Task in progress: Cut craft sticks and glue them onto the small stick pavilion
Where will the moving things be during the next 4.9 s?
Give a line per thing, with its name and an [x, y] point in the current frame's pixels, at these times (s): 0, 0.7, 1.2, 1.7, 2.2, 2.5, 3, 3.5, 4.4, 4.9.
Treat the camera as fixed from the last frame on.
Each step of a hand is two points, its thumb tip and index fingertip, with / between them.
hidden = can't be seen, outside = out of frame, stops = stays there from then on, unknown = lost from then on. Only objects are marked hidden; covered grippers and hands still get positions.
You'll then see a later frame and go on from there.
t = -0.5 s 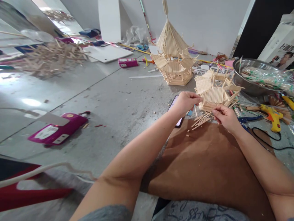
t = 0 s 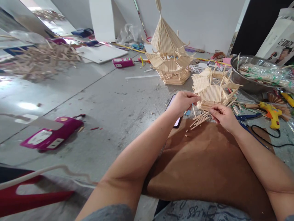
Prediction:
blue-handled cutter: [244, 120] [244, 120] [244, 120] [241, 120] [239, 120] [239, 119] [250, 114] [246, 117] [240, 123] [247, 120]
short wooden craft stick: [205, 105] [206, 104] [205, 103] [212, 102] [218, 115] [219, 117] [218, 117] [220, 118] stops
left hand: [200, 98]/[199, 101] [201, 98]/[199, 101] [201, 98]/[198, 100] [203, 100]/[202, 102] [216, 120]/[216, 122] [216, 121]/[215, 122] [215, 121]/[214, 123] [220, 122]/[216, 126] [223, 128]/[221, 130] [219, 123]/[215, 124]
right hand: [209, 110]/[210, 113] [209, 110]/[210, 112] [209, 111]/[209, 113] [221, 104]/[220, 106] [240, 130]/[245, 126] [245, 126]/[246, 124] [247, 127]/[243, 124] unknown

